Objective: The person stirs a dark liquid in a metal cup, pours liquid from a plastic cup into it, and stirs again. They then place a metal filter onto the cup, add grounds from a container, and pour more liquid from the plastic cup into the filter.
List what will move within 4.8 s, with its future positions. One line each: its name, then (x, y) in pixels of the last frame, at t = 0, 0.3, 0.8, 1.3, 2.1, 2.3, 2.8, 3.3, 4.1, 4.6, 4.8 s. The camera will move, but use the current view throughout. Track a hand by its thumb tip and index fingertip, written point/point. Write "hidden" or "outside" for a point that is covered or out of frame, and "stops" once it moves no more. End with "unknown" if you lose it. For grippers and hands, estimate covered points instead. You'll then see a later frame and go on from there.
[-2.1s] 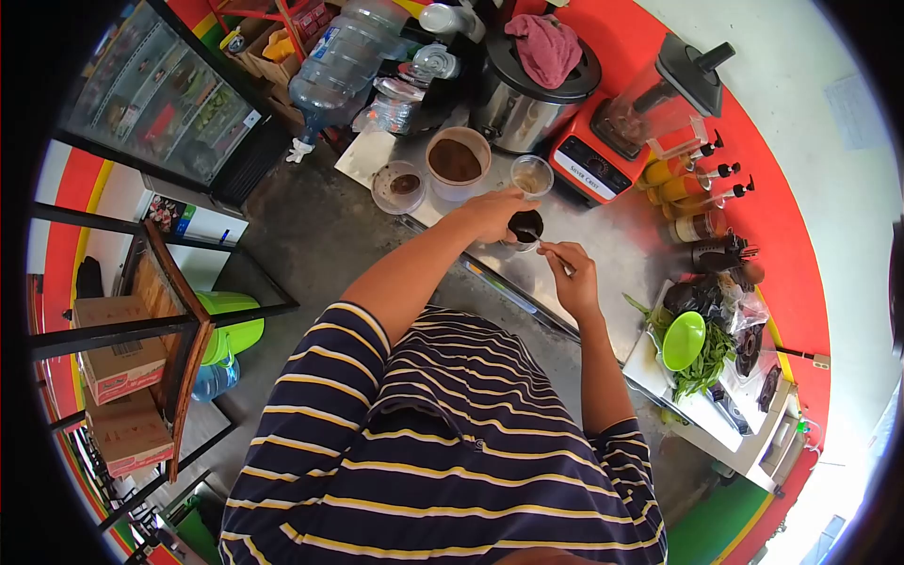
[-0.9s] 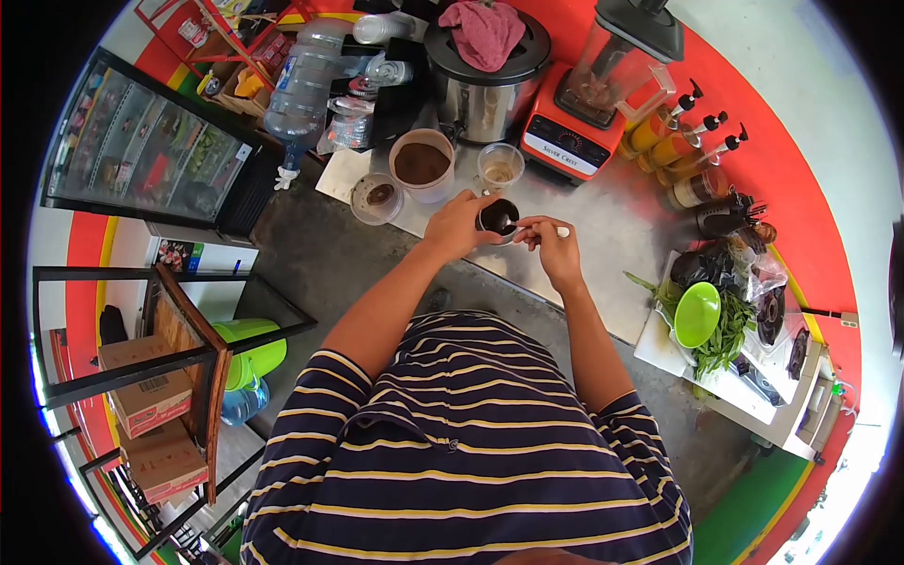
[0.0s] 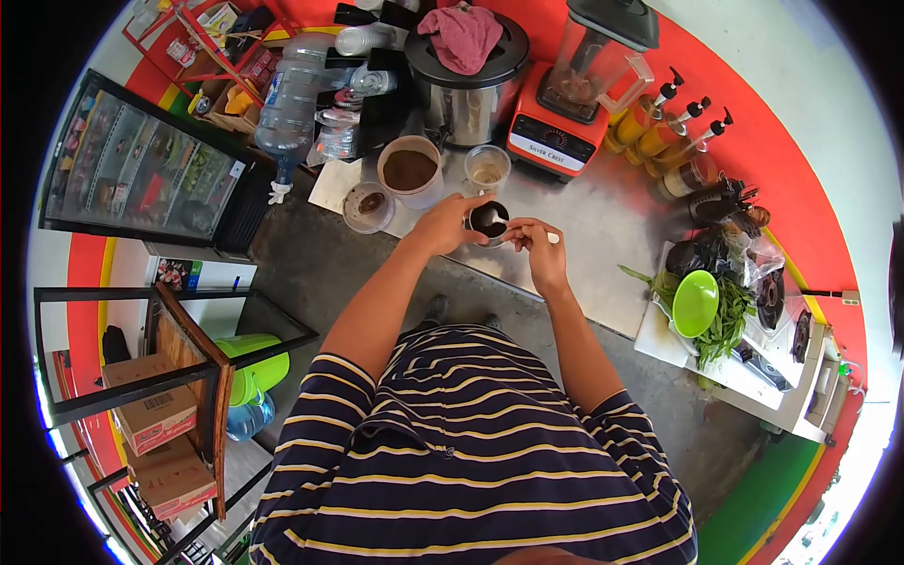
metal spoon: (520, 227) (519, 234) (518, 234) (519, 228) (498, 232) (510, 223) (500, 237) (498, 239) (494, 232) (504, 233) (498, 228)
right hand: (527, 224)/(507, 222) (524, 227)/(505, 229) (523, 227)/(509, 225) (524, 226)/(507, 222) (499, 232)/(499, 226) (506, 218)/(507, 214) (500, 234)/(501, 229) (495, 235)/(496, 231) (497, 236)/(494, 227) (503, 235)/(501, 225) (506, 230)/(503, 219)

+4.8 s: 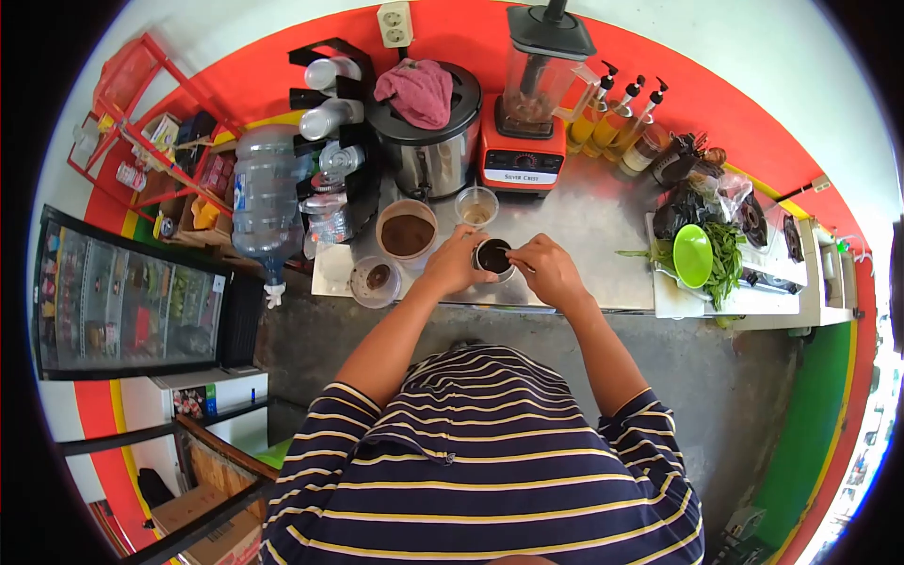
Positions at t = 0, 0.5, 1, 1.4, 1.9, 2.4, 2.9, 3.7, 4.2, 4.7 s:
metal spoon: (511, 258) (504, 260) (501, 253) (499, 243) (530, 254) (512, 268) (509, 267) (522, 277) (514, 269) (517, 269)
right hand: (518, 258)/(513, 250) (517, 275)/(508, 266) (512, 252)/(502, 252) (499, 250)/(496, 250) (516, 247)/(513, 254) (511, 253)/(506, 263) (510, 267)/(508, 258) (518, 282)/(513, 271) (521, 268)/(508, 261) (521, 263)/(505, 264)

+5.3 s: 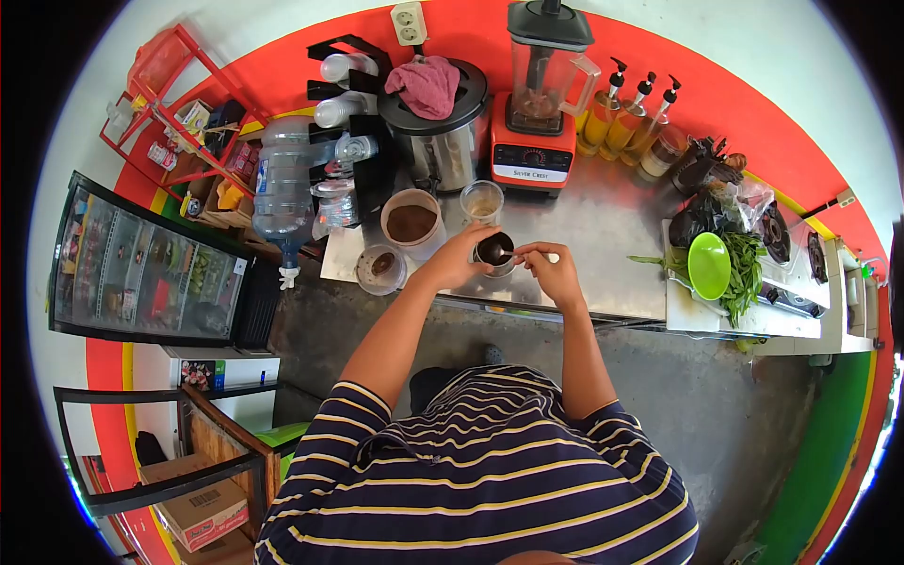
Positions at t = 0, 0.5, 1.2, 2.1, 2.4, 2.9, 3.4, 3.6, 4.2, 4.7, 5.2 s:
metal spoon: (520, 254) (527, 250) (513, 248) (509, 249) (503, 267) (505, 261) (514, 260) (517, 259) (529, 248) (532, 241) (528, 233)
clear plastic cup: (482, 202) (482, 202) (482, 202) (482, 202) (482, 202) (482, 202) (482, 202) (482, 202) (485, 201) (455, 160) (438, 238)
left hand: (491, 271)/(502, 223) (488, 270)/(499, 222) (489, 271)/(501, 223) (489, 269)/(500, 223) (490, 268)/(502, 223) (491, 271)/(499, 225) (495, 269)/(493, 224) (494, 238)/(483, 205) (482, 226)/(485, 171) (472, 175)/(444, 126) (457, 254)/(440, 199)
right hand: (528, 249)/(514, 249) (528, 246)/(520, 248) (507, 238)/(505, 239) (508, 251)/(507, 243) (503, 266)/(500, 260) (511, 271)/(505, 263) (517, 264)/(515, 255) (518, 262)/(515, 252) (536, 246)/(530, 240) (546, 234)/(538, 233) (540, 225)/(533, 226)

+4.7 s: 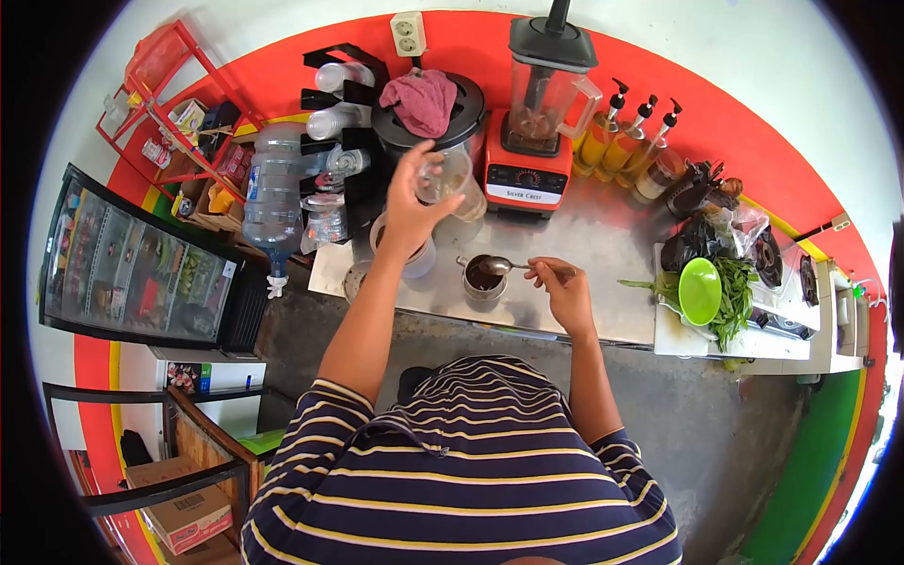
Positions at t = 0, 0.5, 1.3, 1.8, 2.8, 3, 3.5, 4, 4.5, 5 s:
metal spoon: (523, 267) (519, 258) (512, 274) (511, 273) (511, 274) (512, 276) (511, 277) (501, 272) (494, 286) (500, 276)
clear plastic cup: (448, 182) (427, 262) (454, 277) (465, 277) (460, 197) (471, 203) (474, 212) (466, 214) stops
left hand: (464, 199)/(437, 145) (446, 279)/(430, 222) (461, 298)/(456, 244) (463, 296)/(460, 241) (479, 215)/(443, 151) (488, 213)/(461, 166) (480, 236)/(464, 188) (453, 236)/(463, 208) (458, 268)/(461, 261) (459, 267)/(462, 259)
right hand: (536, 260)/(528, 259) (532, 251)/(524, 251) (512, 267)/(509, 265) (511, 268)/(508, 262) (513, 271)/(509, 268) (516, 272)/(512, 268) (519, 277)/(516, 272) (508, 274)/(506, 267) (501, 301)/(497, 288) (510, 291)/(505, 278)

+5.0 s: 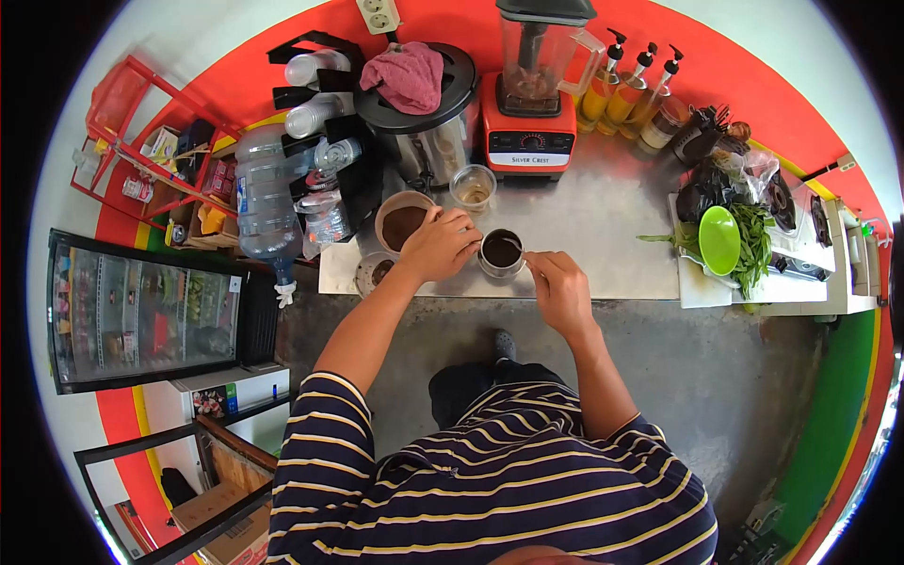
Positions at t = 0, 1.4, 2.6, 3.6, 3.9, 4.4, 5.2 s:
metal spoon: (521, 251) (515, 269) (516, 262) (511, 270) (506, 269) (505, 252) (512, 259)
right hand: (534, 266)/(527, 253) (528, 285)/(517, 277) (523, 265)/(517, 258) (526, 287)/(517, 277) (519, 285)/(509, 275) (522, 268)/(509, 257) (524, 272)/(516, 261)

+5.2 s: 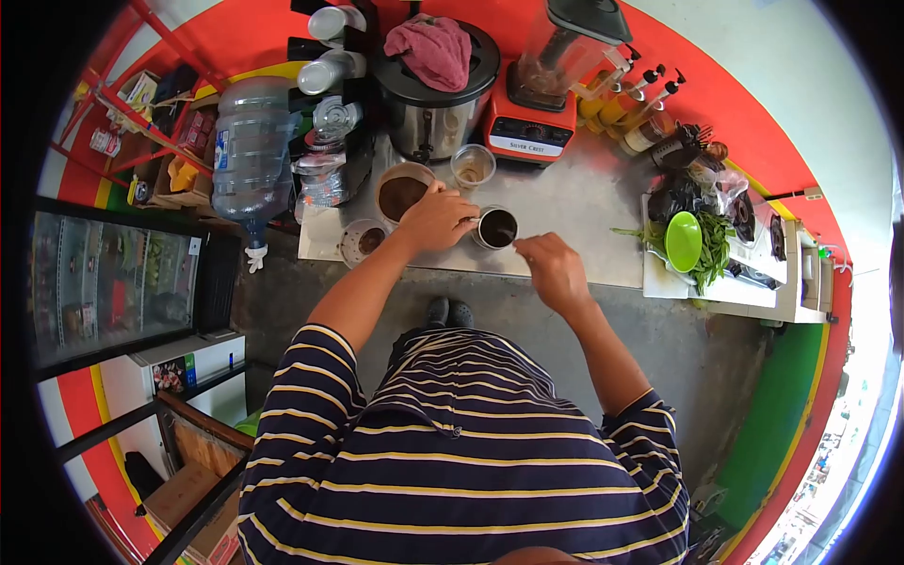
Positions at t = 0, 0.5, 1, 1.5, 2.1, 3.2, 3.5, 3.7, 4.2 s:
left hand: (472, 222)/(472, 218) (471, 222)/(473, 217) (473, 223)/(472, 217) (472, 225)/(473, 219) (471, 221)/(473, 215) (496, 248)/(491, 200) (492, 254)/(502, 207) stops
right hand: (524, 253)/(517, 242) (522, 235)/(518, 229) (526, 267)/(516, 257) (535, 269)/(524, 258) (513, 250)/(508, 243) (520, 248)/(516, 235) (526, 251)/(521, 237) (525, 268)/(514, 257) (528, 263)/(521, 253)

